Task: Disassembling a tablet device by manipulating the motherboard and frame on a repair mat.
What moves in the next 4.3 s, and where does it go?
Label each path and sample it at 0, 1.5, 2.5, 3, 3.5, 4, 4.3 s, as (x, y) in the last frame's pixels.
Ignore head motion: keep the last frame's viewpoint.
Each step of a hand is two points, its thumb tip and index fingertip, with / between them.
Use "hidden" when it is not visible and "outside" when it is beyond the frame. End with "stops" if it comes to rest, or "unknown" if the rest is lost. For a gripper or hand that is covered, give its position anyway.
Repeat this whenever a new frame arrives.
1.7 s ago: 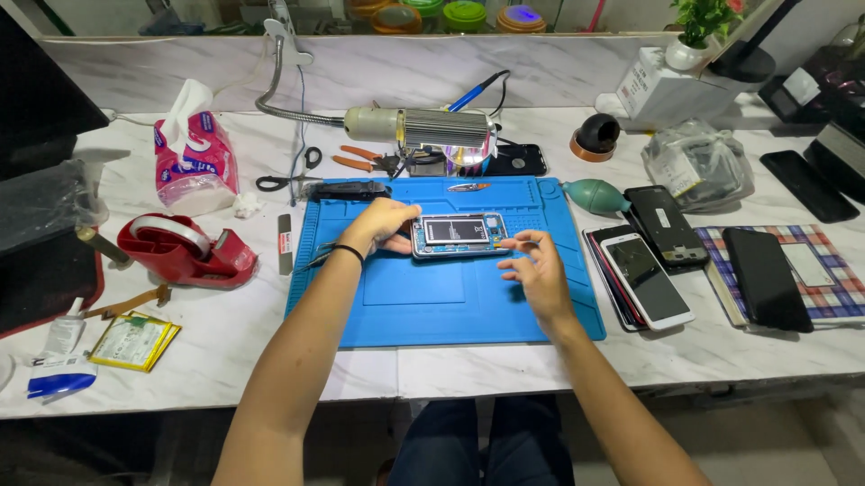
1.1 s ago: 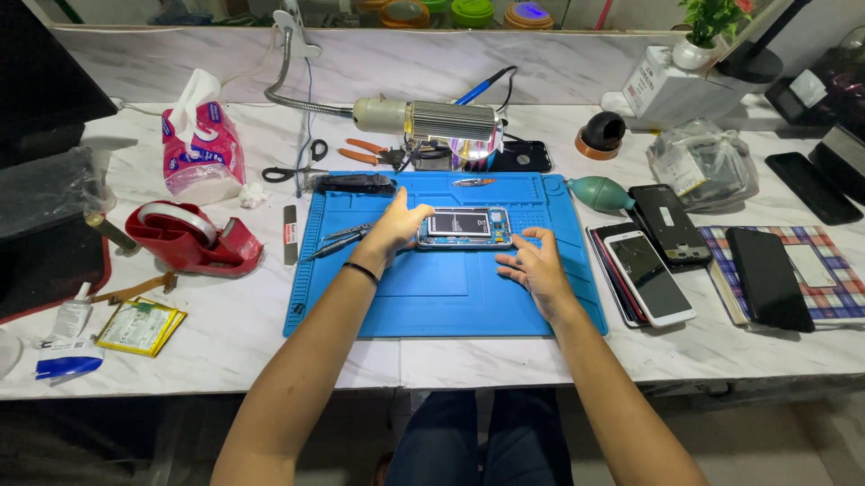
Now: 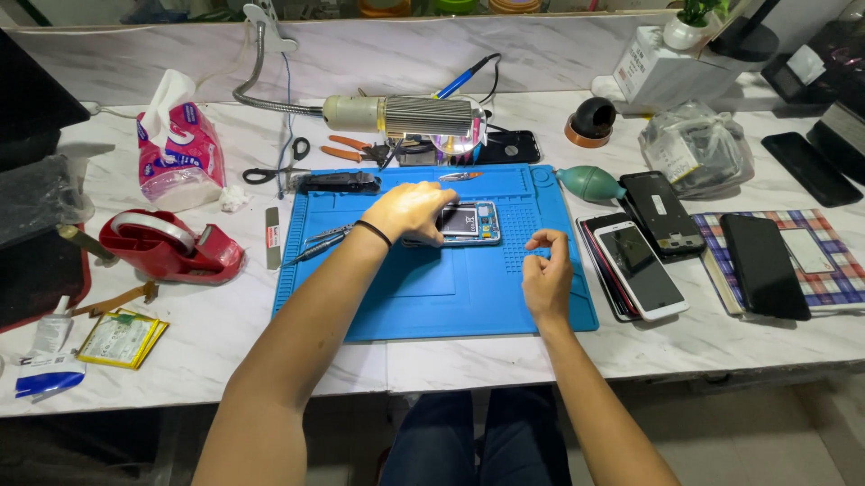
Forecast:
phone body with exposed motherboard: (456, 224) (457, 224) (468, 277) (461, 295) (462, 316) stops
black and silver Samsung battery: (454, 220) (421, 301) stops
left hand: (440, 243)/(449, 207) (435, 252)/(449, 188) (466, 326)/(430, 241) (447, 298)/(441, 279) (465, 245)/(468, 248) (471, 251)/(472, 250) (477, 235)/(471, 233)
right hand: (536, 268)/(534, 241) (536, 266)/(537, 242) (458, 276)/(454, 276) (451, 273)/(452, 275) (454, 299)/(452, 299) stops

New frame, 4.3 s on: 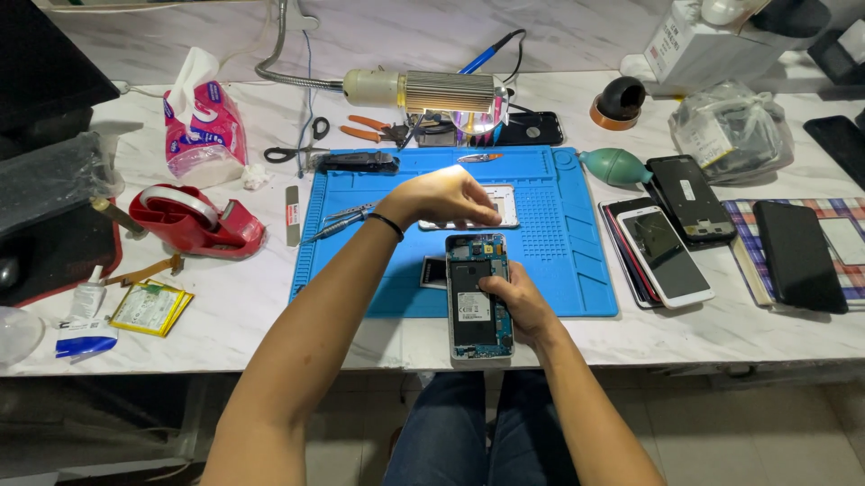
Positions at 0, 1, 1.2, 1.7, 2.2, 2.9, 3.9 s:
phone body with exposed motherboard: (478, 297) (478, 275) (470, 267) (516, 218) (530, 222) (545, 220) (498, 249)
black and silver Samsung battery: (434, 273) (434, 273) (434, 273) (434, 273) (460, 276) (400, 289) (392, 241)
left hand: (494, 217)/(488, 214) (496, 339)/(438, 263) (475, 313)/(424, 235) (441, 280)/(434, 237) (434, 290)/(463, 264) (433, 297)/(442, 275) (388, 231)/(374, 232)
right hand: (471, 281)/(466, 278) (481, 262)/(472, 257) (466, 254)/(456, 250) (537, 218)/(509, 218) (561, 221)/(528, 205) (587, 215)/(550, 191) (533, 226)/(480, 223)

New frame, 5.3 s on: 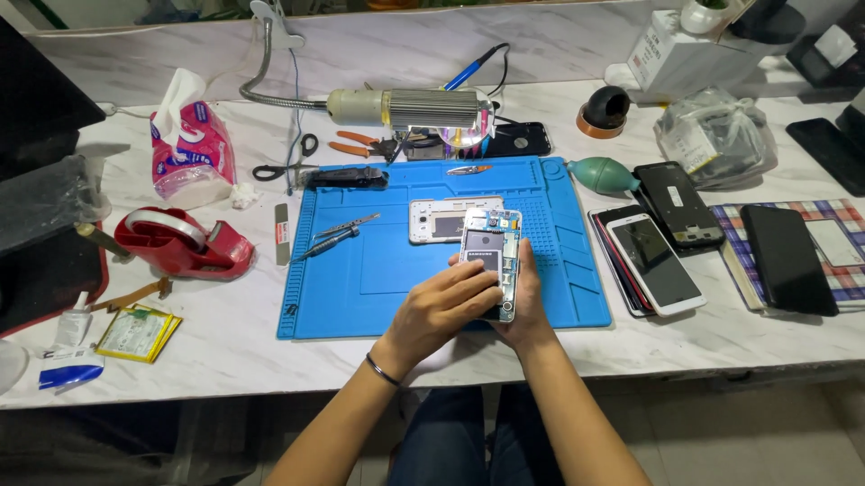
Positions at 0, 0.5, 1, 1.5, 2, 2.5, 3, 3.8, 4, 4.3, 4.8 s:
phone body with exposed motherboard: (489, 265) (489, 264) (492, 265) (493, 266) (488, 269) (479, 271) (507, 256) (496, 263) (500, 265) (503, 266) (546, 254)
black and silver Samsung battery: (481, 265) (481, 263) (484, 262) (485, 262) (480, 272) (472, 277) (498, 258) (491, 265) (494, 266) (496, 269) (538, 256)
left hand: (489, 301)/(505, 291) (484, 303)/(506, 286) (483, 306)/(504, 285) (482, 306)/(505, 290) (445, 252)/(443, 220) (475, 244)/(476, 223) (471, 271)/(474, 257) (461, 238)/(467, 245) (482, 254)/(475, 244) (471, 235)/(483, 256) (422, 247)/(430, 238)
right hand: (532, 235)/(460, 245) (531, 226)/(463, 234) (535, 230)/(470, 233) (535, 230)/(469, 231) (484, 267)/(456, 261) (477, 266)/(466, 255) (502, 254)/(488, 235) (505, 250)/(478, 241) (522, 249)/(490, 240) (505, 257)/(494, 240) (552, 246)/(536, 228)

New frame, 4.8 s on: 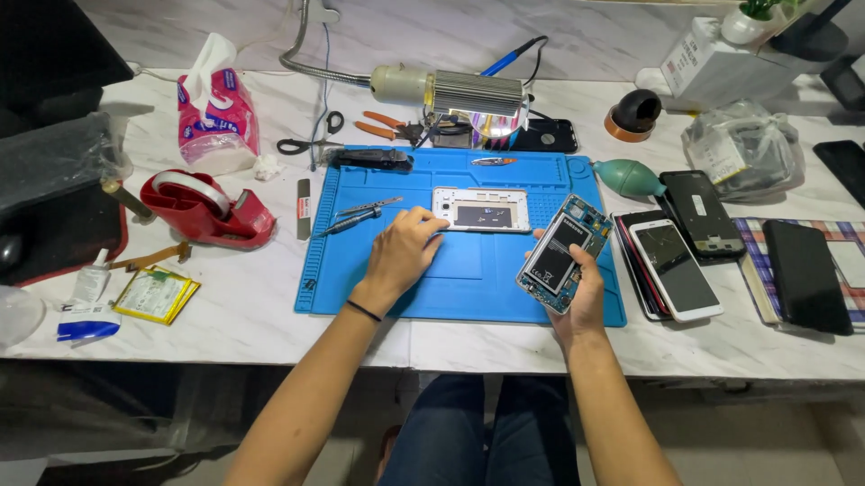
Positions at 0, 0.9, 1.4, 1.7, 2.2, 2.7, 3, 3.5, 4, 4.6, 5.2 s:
phone body with exposed motherboard: (565, 252) (562, 256) (563, 257) (564, 257) (564, 259) (564, 260) (564, 260) (564, 260) (564, 260) (530, 256) (527, 261)
black and silver Samsung battery: (557, 254) (555, 256) (556, 257) (557, 257) (557, 259) (558, 262) (557, 261) (557, 262) (557, 261) (521, 258) (520, 263)
white phone midframe: (480, 209) (482, 211) (492, 202) (488, 198) (434, 235) (422, 288) (415, 282) (435, 225) (429, 282) stops
left hand: (439, 237)/(447, 228) (454, 229)/(453, 224) (457, 201)/(451, 210) (453, 190)/(448, 200) (393, 243)/(393, 240) (394, 273)/(393, 269) (383, 267)/(386, 259) (419, 239)/(433, 210) (465, 332)/(476, 324) (300, 216)/(325, 193) (346, 227)/(353, 224)
right hand: (572, 245)/(557, 226) (569, 248)/(553, 226) (571, 248)/(552, 226) (572, 249)/(553, 226) (573, 251)/(553, 228) (574, 253)/(555, 231) (573, 252)/(554, 230) (573, 253)/(556, 230) (572, 252)/(556, 228) (533, 249)/(535, 222) (529, 251)/(579, 209)

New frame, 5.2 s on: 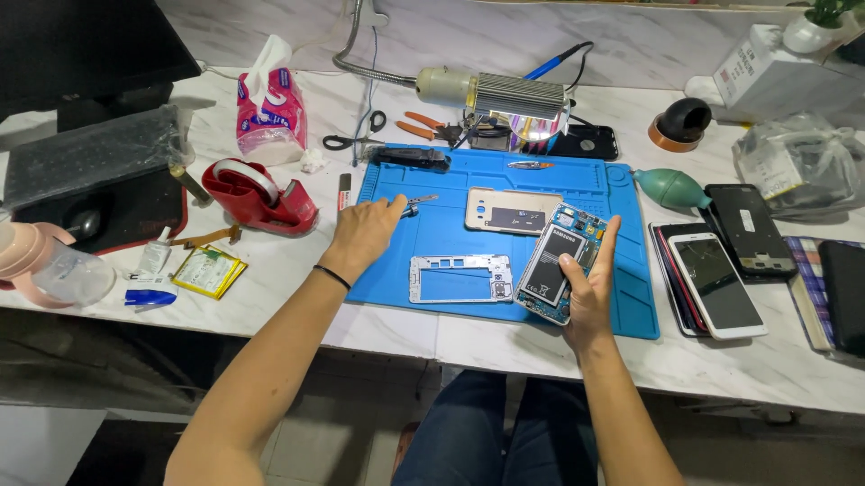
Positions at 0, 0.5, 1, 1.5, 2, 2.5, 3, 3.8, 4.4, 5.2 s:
phone body with exposed motherboard: (561, 263) (562, 265) (564, 268) (555, 269) (552, 295) (540, 270) (552, 262) (547, 271) stops
black and silver Samsung battery: (553, 265) (554, 267) (555, 271) (548, 272) (545, 297) (544, 282) (543, 265) (538, 276) stops
green rubber air blower: (672, 189) (672, 189) (672, 189) (672, 189) (693, 190) (727, 168) (460, 214) (558, 198) (555, 200) (567, 198)
left hand: (384, 220)/(391, 217) (409, 294)/(414, 313) (336, 314)/(352, 292) (427, 305)/(409, 328) (659, 191)/(694, 187) (709, 177)/(770, 159) (476, 208)/(456, 178) (553, 149)/(559, 190) (551, 153)/(552, 190) (564, 158)/(581, 188)
right hand: (564, 253)/(618, 214) (566, 261)/(554, 247) (573, 259)/(552, 248) (568, 256)/(548, 249) (560, 255)/(542, 266) (598, 259)/(568, 253) (553, 252)/(531, 243) (553, 247)/(531, 253) (553, 245)/(530, 255) (551, 245)/(530, 248)

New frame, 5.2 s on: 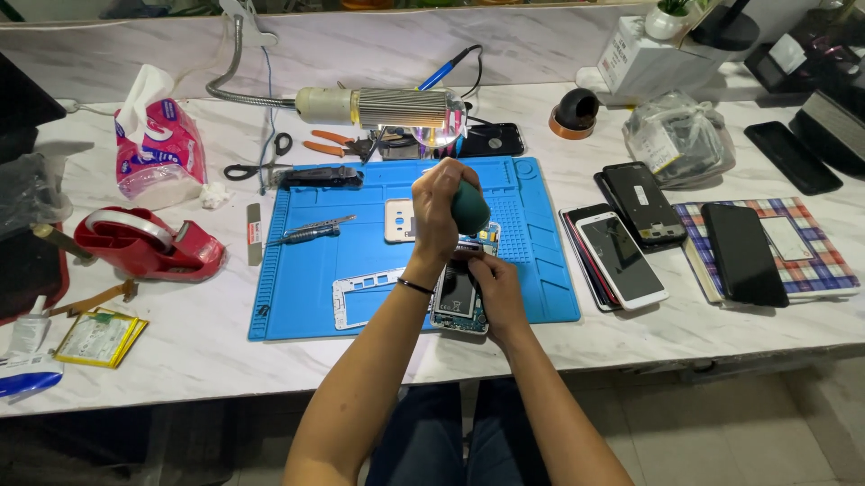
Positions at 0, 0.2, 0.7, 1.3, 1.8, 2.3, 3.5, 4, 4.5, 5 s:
phone body with exposed motherboard: (466, 278) (466, 277) (467, 278) (465, 278) (465, 278) (466, 279) (482, 276) stops
black and silver Samsung battery: (458, 283) (458, 284) (459, 285) (457, 285) (457, 285) (458, 286) (475, 281) stops
green rubber air blower: (466, 207) (464, 208) (467, 213) (462, 210) (472, 219) (473, 217) (411, 269) stops
left hand: (456, 168)/(480, 194) (453, 168)/(462, 202) (454, 174)/(467, 206) (447, 169)/(459, 203) (465, 174)/(474, 210) (470, 176)/(486, 198) (399, 233)/(431, 251) (402, 227)/(414, 259) stops
right hand: (465, 253)/(446, 258) (468, 253)/(449, 260) (471, 258)/(459, 274) (465, 249)/(452, 271) (464, 252)/(453, 273) (465, 251)/(448, 265) (483, 267)/(463, 259) stops

